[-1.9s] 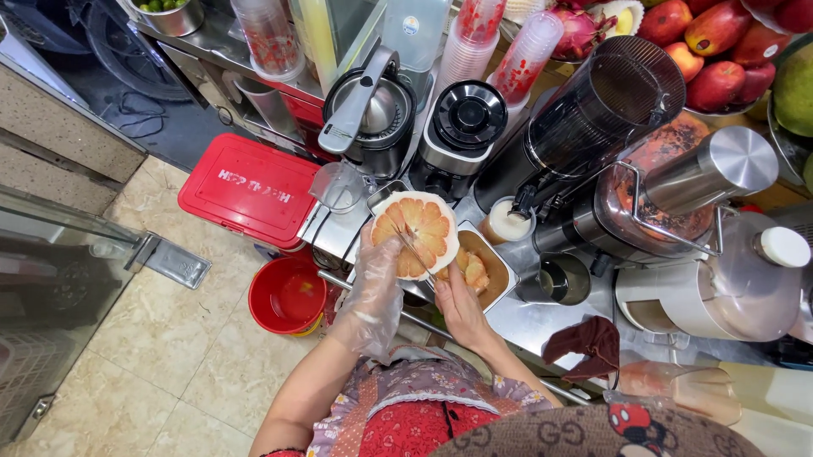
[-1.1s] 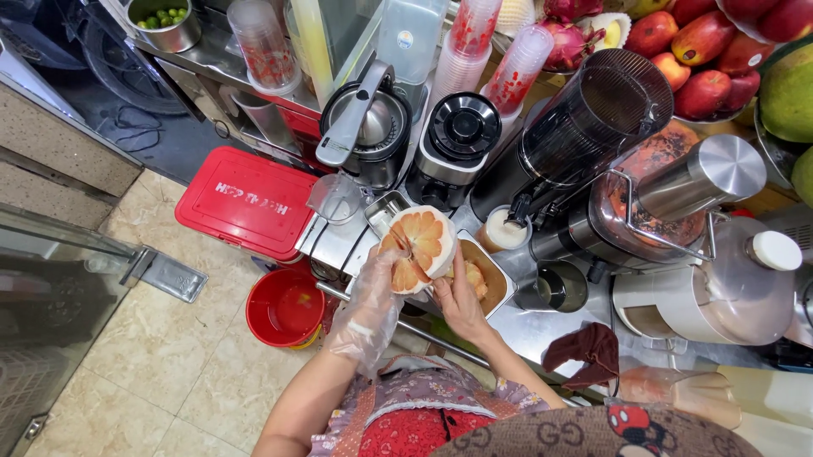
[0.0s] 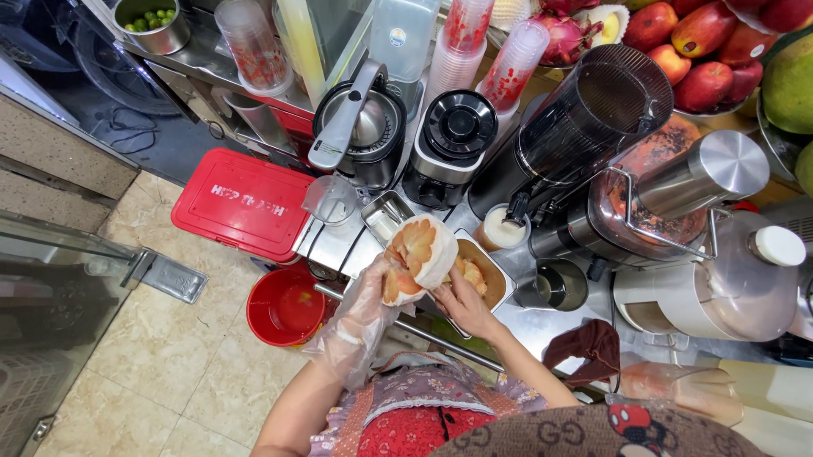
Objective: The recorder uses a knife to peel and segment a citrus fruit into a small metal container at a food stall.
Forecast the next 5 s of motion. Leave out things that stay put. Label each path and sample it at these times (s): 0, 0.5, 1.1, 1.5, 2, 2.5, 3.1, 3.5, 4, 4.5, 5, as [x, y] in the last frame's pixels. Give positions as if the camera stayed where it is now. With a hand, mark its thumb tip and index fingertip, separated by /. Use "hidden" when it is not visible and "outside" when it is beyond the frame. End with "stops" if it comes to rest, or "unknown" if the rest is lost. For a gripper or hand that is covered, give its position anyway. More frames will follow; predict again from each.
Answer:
yellow-handled knife: [429, 292] [430, 266] [434, 258] [411, 260] [396, 254] [403, 264] [404, 266] [398, 292] [401, 286] [396, 285] [381, 323]
pink pomelo with white pith: [417, 258] [416, 258] [389, 277] [380, 263] [382, 257] [379, 261] [358, 267] [379, 282] [384, 294] [370, 313] [312, 344]
cut pomelo half-section: hidden [436, 233] [422, 223] stops
left hand: [391, 257]/[406, 246] [394, 262]/[413, 244] [394, 266]/[399, 240] [386, 270]/[381, 239] [385, 261]/[381, 238] [387, 258]/[384, 231] [350, 258]/[373, 248] [365, 271]/[378, 248] [368, 285]/[390, 264] [375, 318]/[381, 302] [308, 336]/[318, 316]
right hand: [436, 286]/[436, 259] [446, 275]/[433, 254] [452, 265]/[436, 258] [419, 263]/[410, 275] [403, 251]/[397, 266] [403, 257]/[400, 273] [424, 285]/[407, 266] [419, 315]/[412, 279] [415, 309]/[411, 269] [404, 289]/[393, 282] [379, 317]/[374, 319]

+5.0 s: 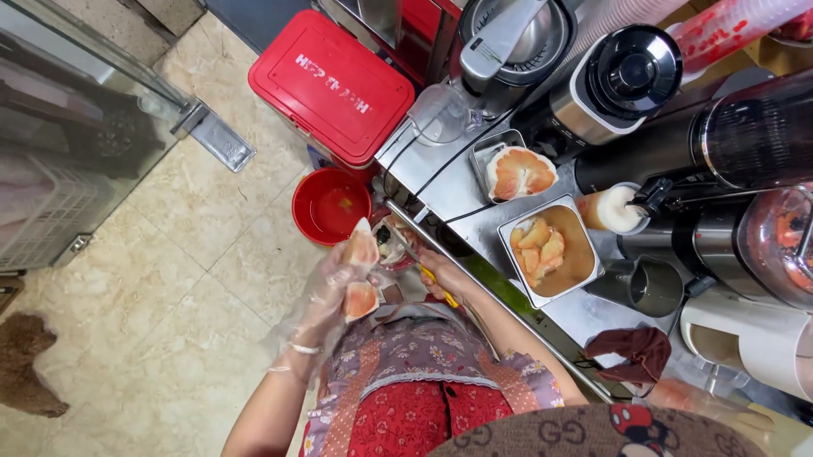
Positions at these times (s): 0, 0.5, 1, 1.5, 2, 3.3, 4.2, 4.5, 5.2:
yellow-handled knife: [420, 265] [442, 271] [482, 260] [520, 252] [558, 264] [575, 251] [514, 244] [513, 234] [521, 260]
pink pomelo with white pith: [361, 272] [439, 280] [485, 278] [522, 291] [538, 288] [537, 280] [515, 289] [514, 279] [504, 275]
left hand: [361, 263]/[371, 244] [439, 268]/[454, 244] [486, 258]/[495, 238] [529, 262]/[546, 256] [550, 279]/[561, 252] [549, 286]/[546, 261] [541, 259]/[546, 235] [525, 262]/[532, 228] [513, 252]/[525, 231]
right hand: [421, 259]/[414, 259] [453, 293]/[453, 255] [492, 280]/[492, 248] [530, 277]/[536, 251] [565, 263]/[553, 254] [571, 250]/[549, 253] [522, 278]/[527, 245] [518, 261]/[517, 245] [531, 285]/[523, 244]

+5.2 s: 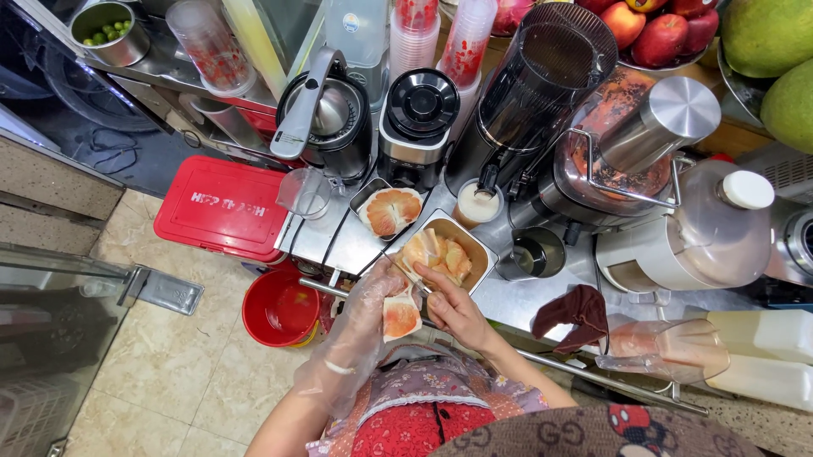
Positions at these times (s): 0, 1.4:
left hand: [396, 279]/[408, 257] [416, 284]/[427, 267]
right hand: [430, 299]/[415, 268] [445, 296]/[438, 257]

